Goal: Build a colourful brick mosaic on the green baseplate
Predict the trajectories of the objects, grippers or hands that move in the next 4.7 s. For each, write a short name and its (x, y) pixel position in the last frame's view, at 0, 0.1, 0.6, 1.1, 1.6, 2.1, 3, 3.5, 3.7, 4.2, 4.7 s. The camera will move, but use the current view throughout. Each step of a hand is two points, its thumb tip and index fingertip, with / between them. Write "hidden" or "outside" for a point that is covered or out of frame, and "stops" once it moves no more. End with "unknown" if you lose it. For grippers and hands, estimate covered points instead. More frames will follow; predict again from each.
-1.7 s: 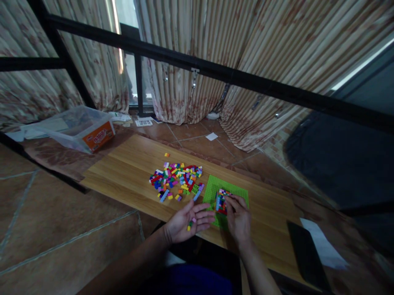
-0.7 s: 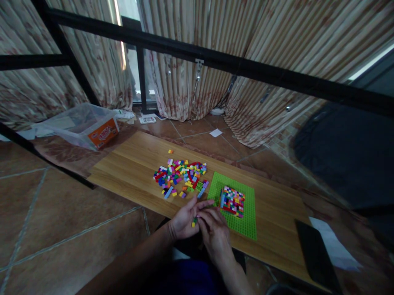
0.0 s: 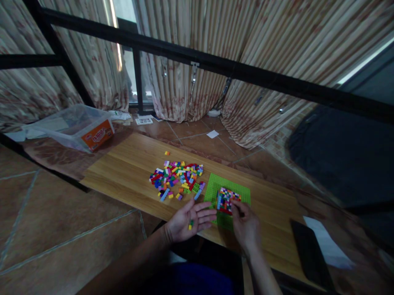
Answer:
small green brick: (191, 222) (192, 222) (192, 223) (192, 222) (192, 222) (192, 222) (204, 215) (233, 200) (232, 196) (230, 196) (228, 195)
small light pink brick: (232, 202) (232, 198) (228, 194) hidden hidden hidden hidden hidden hidden hidden hidden
right hand: (234, 205)/(230, 202) (233, 201)/(230, 199) (229, 195)/(227, 197) (232, 196)/(230, 195) (229, 194)/(229, 195) (228, 199)/(226, 199) (207, 217)/(203, 214) (235, 202)/(233, 199) (233, 200)/(230, 196) (232, 199)/(230, 196) (229, 197)/(229, 194)

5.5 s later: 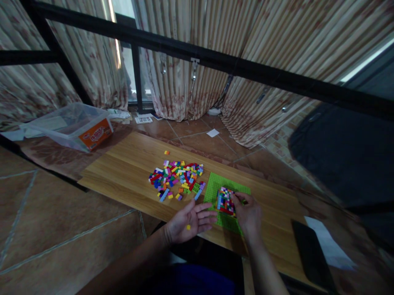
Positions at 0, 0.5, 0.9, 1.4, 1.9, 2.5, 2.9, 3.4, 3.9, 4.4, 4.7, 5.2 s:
small yellow brick: (188, 227) (188, 227) (188, 227) (212, 214) (233, 203) (231, 197) hidden hidden hidden hidden hidden hidden
left hand: (195, 200)/(212, 206) (194, 199)/(212, 206) (194, 199)/(211, 206) (193, 198)/(212, 207) (194, 199)/(212, 205) (195, 200)/(212, 206) (195, 200)/(212, 206) (194, 200)/(212, 207) (171, 195)/(177, 193) (163, 181)/(163, 181) (163, 181)/(164, 180) (170, 183)/(169, 177)
right hand: (234, 194)/(234, 195) (234, 195)/(234, 195) (195, 227)/(192, 223) (187, 232)/(185, 233) (235, 204)/(234, 203) (233, 199)/(232, 197) (237, 195)/(240, 193) (232, 195)/(235, 192) (239, 198)/(240, 195) stops

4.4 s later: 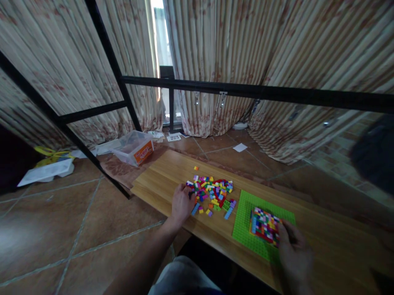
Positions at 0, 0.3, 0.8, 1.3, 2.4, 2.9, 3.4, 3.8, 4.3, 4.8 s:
small pale brick: hidden hidden hidden hidden hidden hidden (239, 217) (248, 232) (258, 241) (279, 234)
pink and white bricks: hidden hidden hidden hidden hidden (228, 205) (235, 215) (243, 226) (248, 231) (254, 236)
left hand: (195, 194)/(195, 193) (194, 194)/(195, 193) (201, 197)/(200, 191) (203, 195)/(204, 193) (222, 209)/(224, 206) (222, 207)/(225, 200) (226, 207)/(229, 212) (249, 232)/(244, 234) (262, 242)/(252, 243) (261, 240)/(250, 238)
right hand: (280, 226)/(281, 222) (281, 226)/(282, 222) (280, 225)/(281, 221) (280, 225)/(281, 221) (228, 207)/(225, 203) (231, 207)/(229, 202) (242, 218)/(239, 213) (253, 233)/(250, 225) (265, 242)/(257, 243) (285, 240)/(276, 235)

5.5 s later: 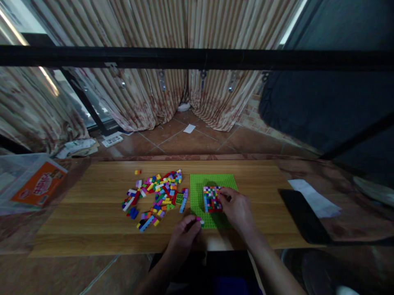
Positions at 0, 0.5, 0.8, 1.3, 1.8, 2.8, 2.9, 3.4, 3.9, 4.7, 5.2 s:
small light blue brick: hidden hidden hidden hidden hidden (187, 225) (189, 224) (194, 223) (201, 222) (220, 194) (221, 191)
small purple brick: hidden hidden hidden hidden hidden (186, 228) (188, 228) (193, 226) (196, 228) (196, 224) (195, 224)
left hand: (204, 221)/(201, 228) (202, 222)/(202, 228) (203, 223)/(201, 230) (203, 223)/(201, 229) (203, 223)/(202, 230) (185, 217)/(188, 215) (186, 218)/(189, 215) (192, 222)/(193, 219) (196, 224)/(195, 225) stops
right hand: (221, 195)/(218, 194) (221, 194)/(219, 193) (220, 195)/(217, 194) (221, 193)/(218, 192) (220, 192)/(218, 191) (193, 231)/(188, 228) (195, 230)/(191, 226) (200, 226)/(196, 226) (205, 223)/(201, 221) (224, 196)/(220, 194) (224, 194)/(221, 190)

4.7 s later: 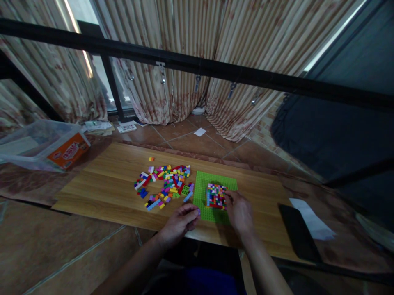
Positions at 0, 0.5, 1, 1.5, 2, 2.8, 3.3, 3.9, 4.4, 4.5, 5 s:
small purple brick: (199, 212) (199, 212) (199, 212) (198, 213) (200, 215) (230, 196) (226, 191) (225, 191) hidden hidden hidden
left hand: (200, 211)/(198, 214) (200, 211)/(199, 213) (200, 211)/(198, 214) (200, 213)/(198, 214) (201, 215)/(201, 214) (200, 214)/(202, 213) (200, 214)/(202, 213) (201, 214)/(202, 213) (185, 202)/(196, 202) stops
right hand: (227, 196)/(223, 194) (228, 193)/(225, 191) (227, 191)/(226, 190) (227, 193)/(227, 190) (204, 218)/(201, 216) (231, 197)/(229, 197) (227, 193)/(227, 191) (225, 192)/(225, 186) (226, 202)/(225, 197) (210, 211)/(209, 207) (192, 222)/(190, 215)

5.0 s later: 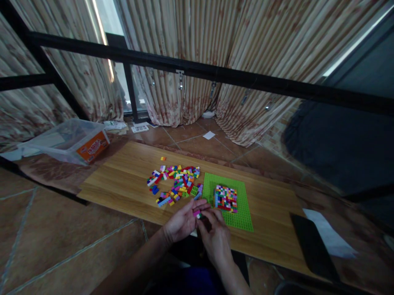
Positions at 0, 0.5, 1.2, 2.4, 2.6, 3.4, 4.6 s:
small dark green brick: (201, 216) (200, 216) (199, 217) (210, 215) (216, 209) (218, 195) (218, 193)
pink and white bricks: (198, 214) (200, 212) (199, 214) (207, 213) stops
left hand: (194, 200)/(206, 202) (196, 203)/(205, 203) (200, 208)/(206, 205) (210, 216)/(209, 219) stops
right hand: (201, 220)/(199, 214) (202, 217)/(199, 213) (201, 220)/(199, 214) (213, 219)/(207, 218) (219, 212)/(215, 208) (221, 195)/(218, 195) (221, 198)/(217, 193)

